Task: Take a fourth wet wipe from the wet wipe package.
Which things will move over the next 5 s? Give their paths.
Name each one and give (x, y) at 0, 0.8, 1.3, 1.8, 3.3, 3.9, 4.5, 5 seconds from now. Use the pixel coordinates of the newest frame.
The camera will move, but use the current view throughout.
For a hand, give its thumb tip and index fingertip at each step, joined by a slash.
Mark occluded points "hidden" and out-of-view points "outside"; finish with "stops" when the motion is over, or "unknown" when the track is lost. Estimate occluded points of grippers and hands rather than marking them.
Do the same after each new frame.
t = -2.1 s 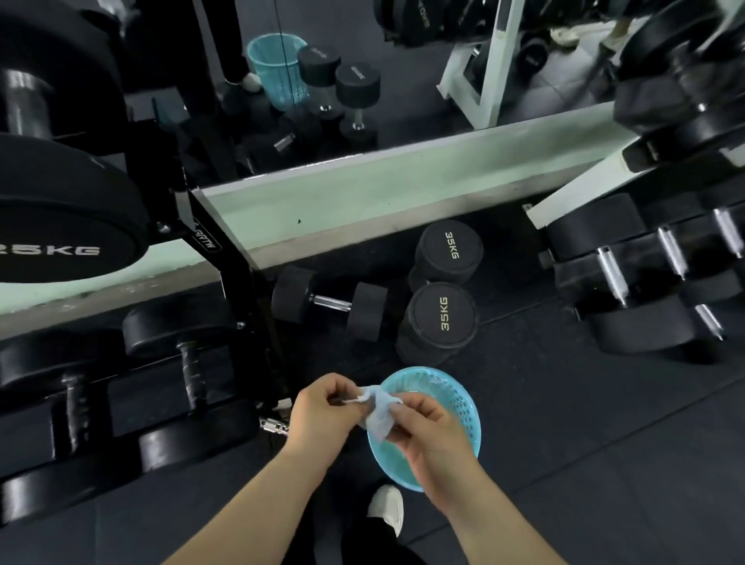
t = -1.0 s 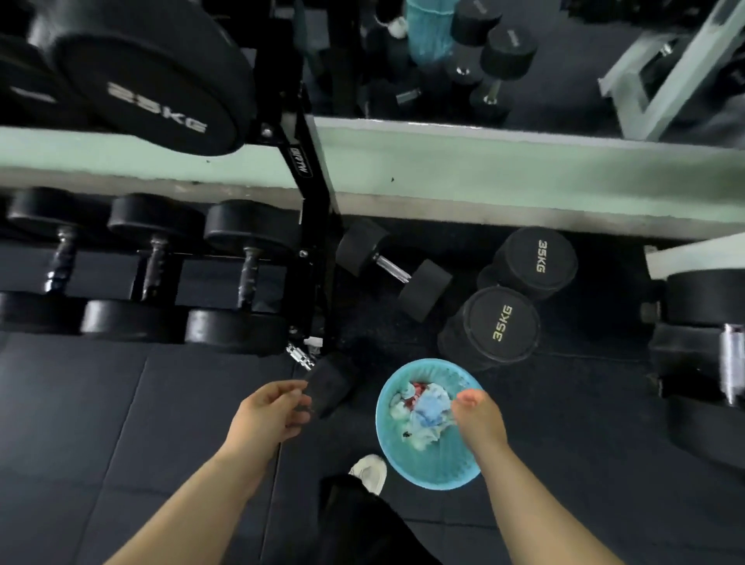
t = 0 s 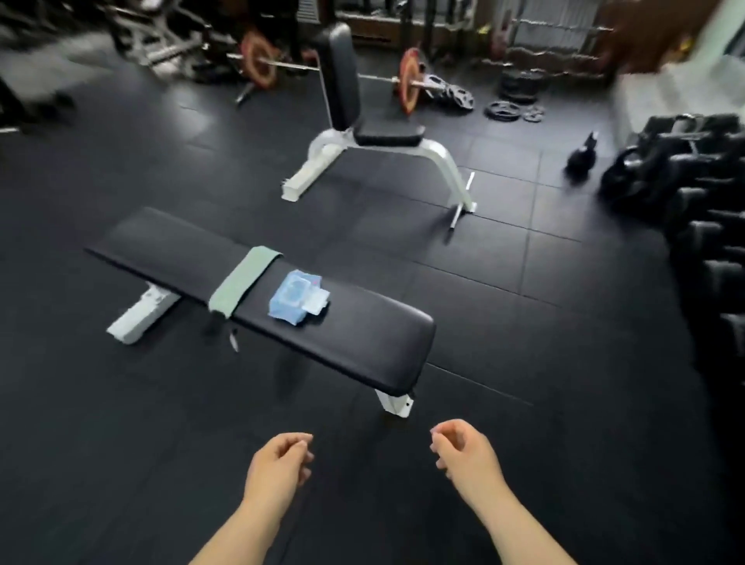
white wet wipe: hidden hidden hidden hidden (295, 293) (294, 289) (252, 290) (264, 273)
left hand: (299, 442)/(316, 441) (253, 297)/(259, 292) (274, 301)/(280, 298) (295, 305)/(293, 297) (298, 294)/(293, 292) (286, 283)/(284, 280) (248, 277)/(250, 274) (265, 258)/(263, 255)
right hand: (433, 438)/(427, 440) (301, 288)/(303, 285) (291, 291)/(298, 289) (303, 286)/(303, 291) (303, 289)/(302, 292) (304, 289)/(300, 293) (300, 287)/(298, 292) (288, 294)/(289, 295)

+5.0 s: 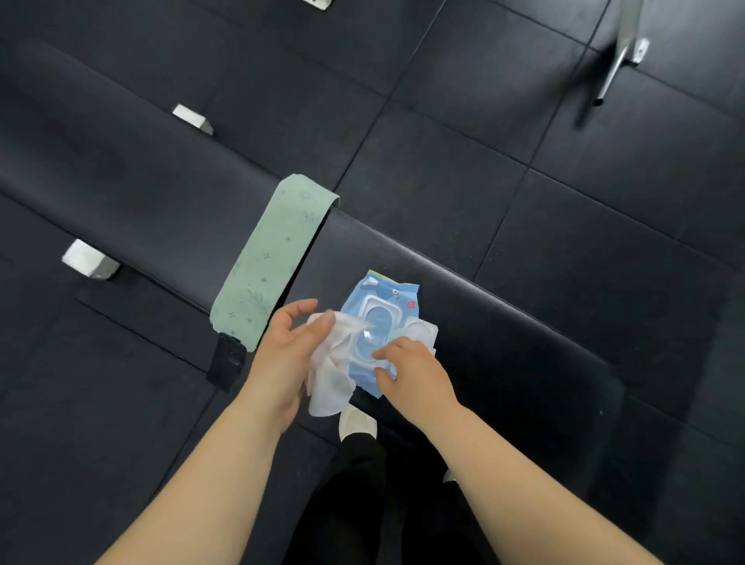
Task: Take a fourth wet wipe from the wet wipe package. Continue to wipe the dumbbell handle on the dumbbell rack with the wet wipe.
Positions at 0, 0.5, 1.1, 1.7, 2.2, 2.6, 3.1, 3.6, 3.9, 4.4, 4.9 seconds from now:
white wet wipe: (333, 361) (714, 522) hidden hidden hidden hidden hidden outside outside outside outside
left hand: (328, 309)/(325, 299) (722, 448)/outside unknown
right hand: (374, 358)/(369, 343) (704, 512)/(724, 537) unknown

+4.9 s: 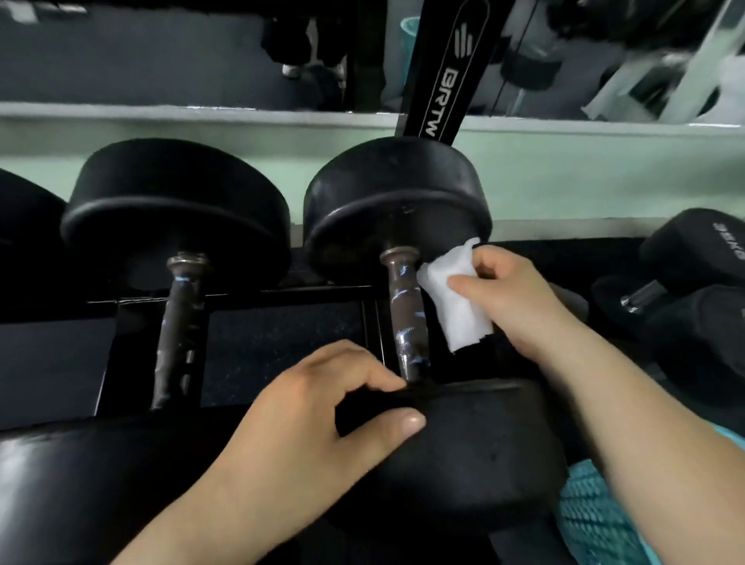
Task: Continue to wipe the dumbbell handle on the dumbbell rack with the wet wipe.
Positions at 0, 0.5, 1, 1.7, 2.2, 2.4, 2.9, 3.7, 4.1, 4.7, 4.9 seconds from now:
white wet wipe: (455, 297) (434, 306) (429, 299) (440, 327) (416, 284) (419, 304) (407, 353) (417, 349) (405, 344) (412, 346) (403, 342)
left hand: (425, 445)/(420, 399) (437, 379)/(419, 394) (424, 373)/(410, 391) (433, 376)/(409, 394) (419, 394)/(406, 382) (405, 398)/(399, 382) (404, 397)/(397, 381) (403, 386)/(398, 382) (395, 389)/(399, 377) (402, 343)/(409, 275) (373, 325)/(340, 342)
right hand: (448, 279)/(453, 286) (413, 291)/(414, 298) (407, 285)/(416, 283) (414, 314)/(423, 315) (397, 269)/(390, 264) (397, 297)/(388, 296) (416, 376)/(407, 388) (428, 369)/(417, 372) (404, 357)/(403, 364) (400, 332)/(388, 345) (427, 295)/(405, 311)

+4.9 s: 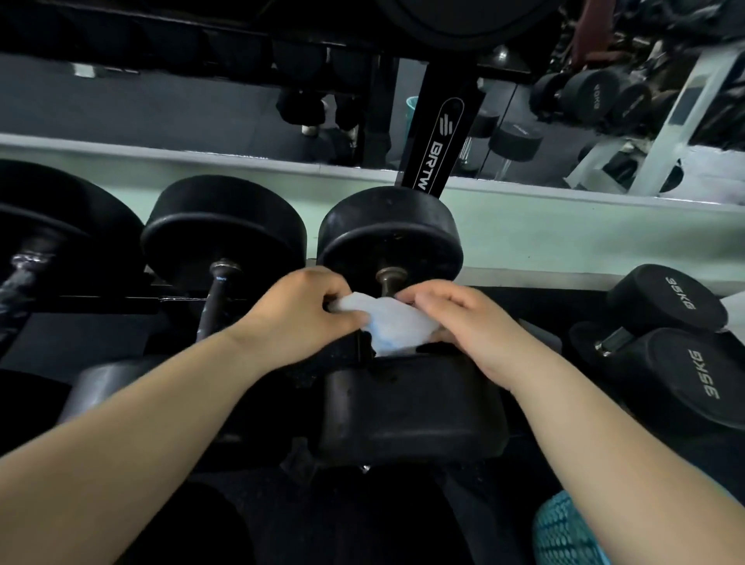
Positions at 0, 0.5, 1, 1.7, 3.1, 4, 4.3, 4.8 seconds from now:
white wet wipe: (388, 323) (334, 295) (383, 305) (381, 361) (375, 323) (366, 327) (366, 327) (366, 317)
left hand: (367, 312)/(343, 318) (358, 270)/(351, 273) (398, 289)/(392, 298) (405, 361)/(397, 356) (369, 321)/(391, 314) (369, 332)/(400, 311) (369, 333)/(395, 305) (369, 323)/(392, 301)
right hand: (406, 292)/(390, 298) (446, 310)/(430, 338) (446, 318)/(431, 340) (446, 321)/(430, 343) (449, 322)/(433, 344) (444, 326)/(435, 345) (445, 326)/(435, 345) (462, 344)/(440, 364)

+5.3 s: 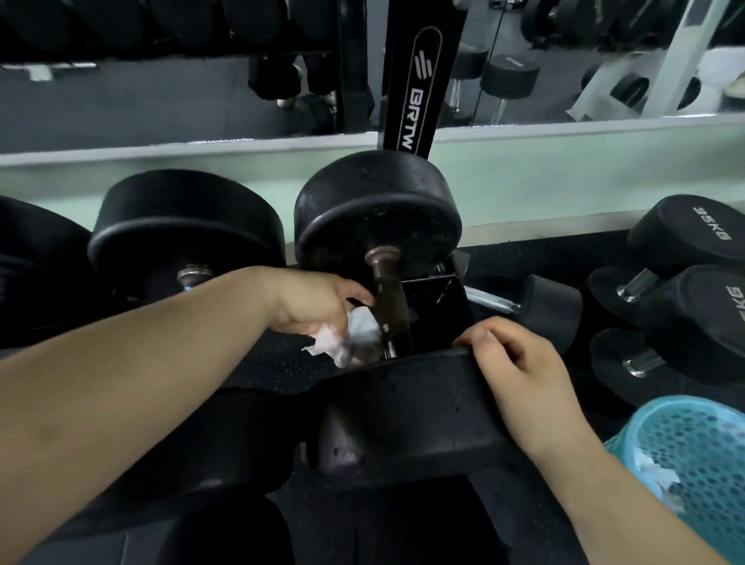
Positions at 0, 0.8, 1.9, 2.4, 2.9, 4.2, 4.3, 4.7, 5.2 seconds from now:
white wet wipe: (349, 337) (205, 331) (183, 293) (177, 311) (248, 312) (189, 374) (184, 343) (183, 344) (175, 370)
left hand: (338, 341)/(381, 314) (93, 374)/(94, 362) (67, 394)/(92, 398) (66, 393)/(97, 366) (67, 394)/(90, 392) (75, 394)/(106, 390) (74, 393)/(105, 389) (73, 396)/(99, 390) (73, 394)/(97, 388)
right hand: (464, 328)/(451, 355) (197, 326)/(201, 327) (179, 281)/(187, 287) (165, 300)/(178, 309) (255, 306)/(242, 313) (173, 379)/(185, 374) (168, 335)/(178, 344) (177, 333)/(182, 344) (170, 366)/(176, 377)

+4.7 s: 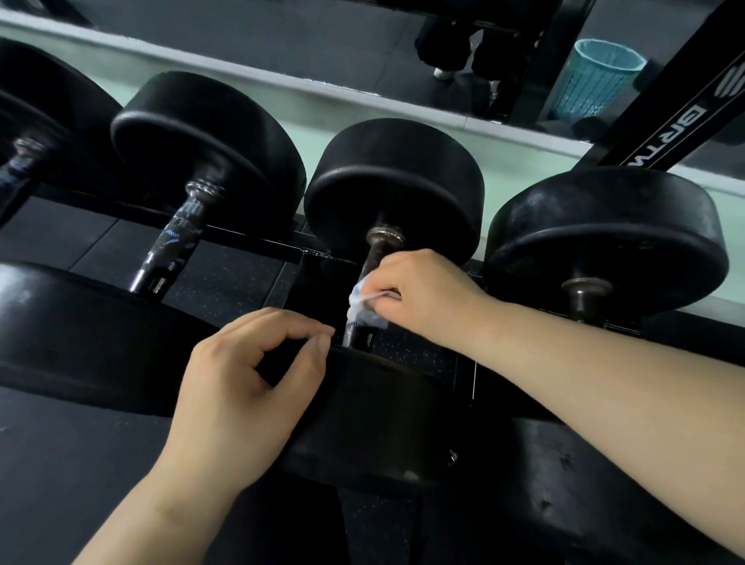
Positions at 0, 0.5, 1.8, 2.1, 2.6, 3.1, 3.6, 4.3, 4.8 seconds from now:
white wet wipe: (367, 305) (354, 328) (330, 274) (362, 260) (356, 312) (341, 312) (346, 300) (355, 277) (304, 278)
left hand: (329, 340)/(349, 342) (327, 337)/(349, 341) (347, 249)/(324, 257) (378, 240)/(375, 255) (359, 315)/(366, 314) (367, 295)/(362, 307) (337, 304)/(362, 303) (355, 289)/(383, 281) (286, 279)/(307, 247)
right hand: (368, 293)/(363, 303) (353, 323)/(352, 335) (412, 311)/(386, 314) (412, 321)/(384, 332) (410, 323)/(384, 336) (410, 321)/(384, 335) (408, 316)/(386, 335) (407, 318)/(383, 332) (408, 314)/(387, 326)

